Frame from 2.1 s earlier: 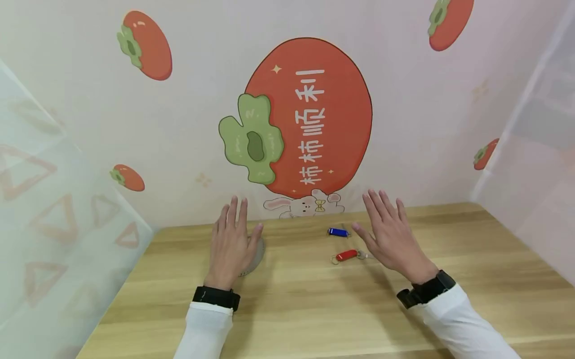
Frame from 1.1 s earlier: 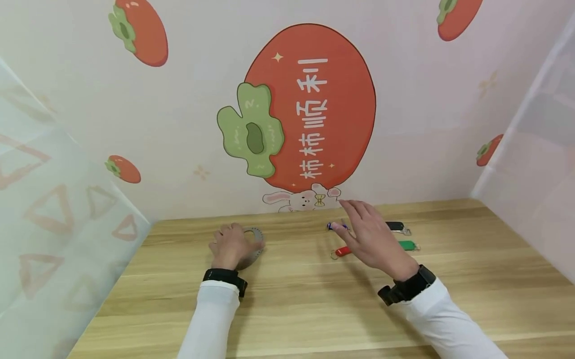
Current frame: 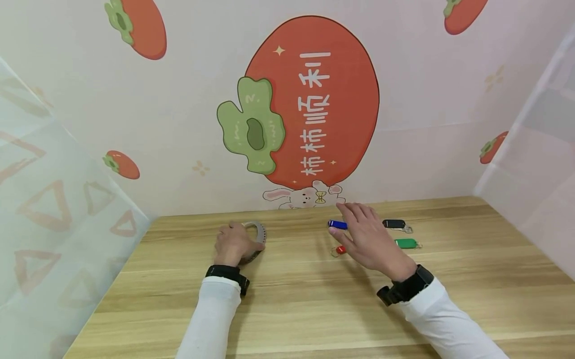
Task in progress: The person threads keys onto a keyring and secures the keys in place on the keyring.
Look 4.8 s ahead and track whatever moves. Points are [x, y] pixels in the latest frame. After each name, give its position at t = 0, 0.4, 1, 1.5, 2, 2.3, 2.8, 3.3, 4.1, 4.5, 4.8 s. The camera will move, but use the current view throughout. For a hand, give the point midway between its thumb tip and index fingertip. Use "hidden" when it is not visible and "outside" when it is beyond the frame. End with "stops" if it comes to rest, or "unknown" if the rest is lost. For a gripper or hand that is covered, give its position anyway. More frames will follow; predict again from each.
perforated metal keyring with yellow handle: [246, 241] [248, 241] [249, 242] [254, 237] [258, 235] [261, 233] [267, 228] [275, 225] stops
left hand: [244, 240] [246, 239] [250, 241] [257, 239] [258, 238] [261, 235] [265, 228] [274, 225] [275, 226] stops

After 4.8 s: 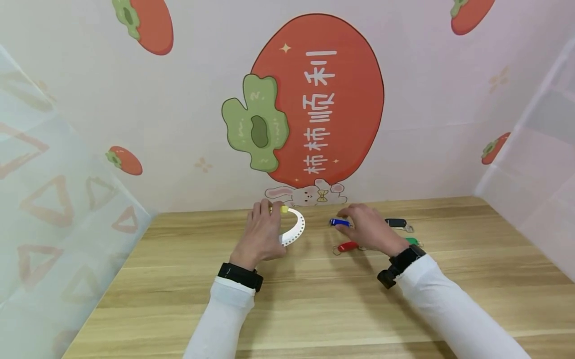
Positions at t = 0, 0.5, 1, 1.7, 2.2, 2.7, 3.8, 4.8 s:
key with blue tag: [341, 222] [338, 221] [334, 222] [332, 221] [330, 219] [334, 216] [342, 212] [349, 218]
right hand: [333, 224] [330, 222] [328, 222] [327, 224] [325, 224] [327, 218] [341, 198] [348, 200]

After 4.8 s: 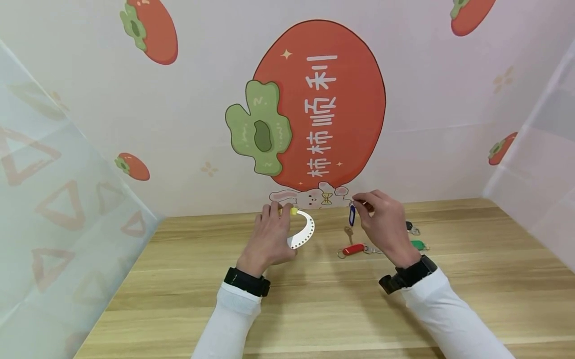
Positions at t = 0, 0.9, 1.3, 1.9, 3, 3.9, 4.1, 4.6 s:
perforated metal keyring with yellow handle: [287, 228] [291, 229] [291, 228] [291, 229] [293, 227] [296, 226] stops
key with blue tag: [351, 220] [349, 221] [345, 223] [339, 227] [334, 235] stops
left hand: [288, 229] [291, 229] [291, 229] [291, 229] [293, 226] [297, 225] stops
right hand: [351, 203] [348, 203] [345, 203] [340, 210] [333, 216] [334, 218] [334, 219] [332, 222]

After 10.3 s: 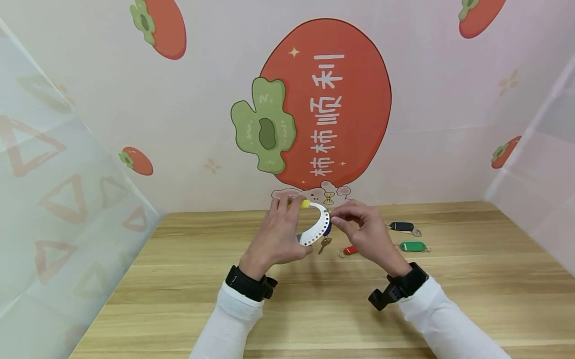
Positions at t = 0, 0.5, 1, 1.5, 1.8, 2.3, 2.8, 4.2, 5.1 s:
perforated metal keyring with yellow handle: [302, 223] [302, 223] [304, 225] [304, 225] [304, 224] [306, 227] [309, 232] stops
key with blue tag: [327, 233] [329, 231] [334, 235] [331, 235] [329, 237] [332, 239] [337, 244] [337, 247] [337, 242]
left hand: [304, 224] [304, 224] [304, 225] [304, 224] [303, 225] [305, 226] [310, 232] stops
right hand: [327, 221] [328, 222] [330, 226] [331, 219] [329, 218] [332, 221] [334, 227] [336, 230] [336, 224]

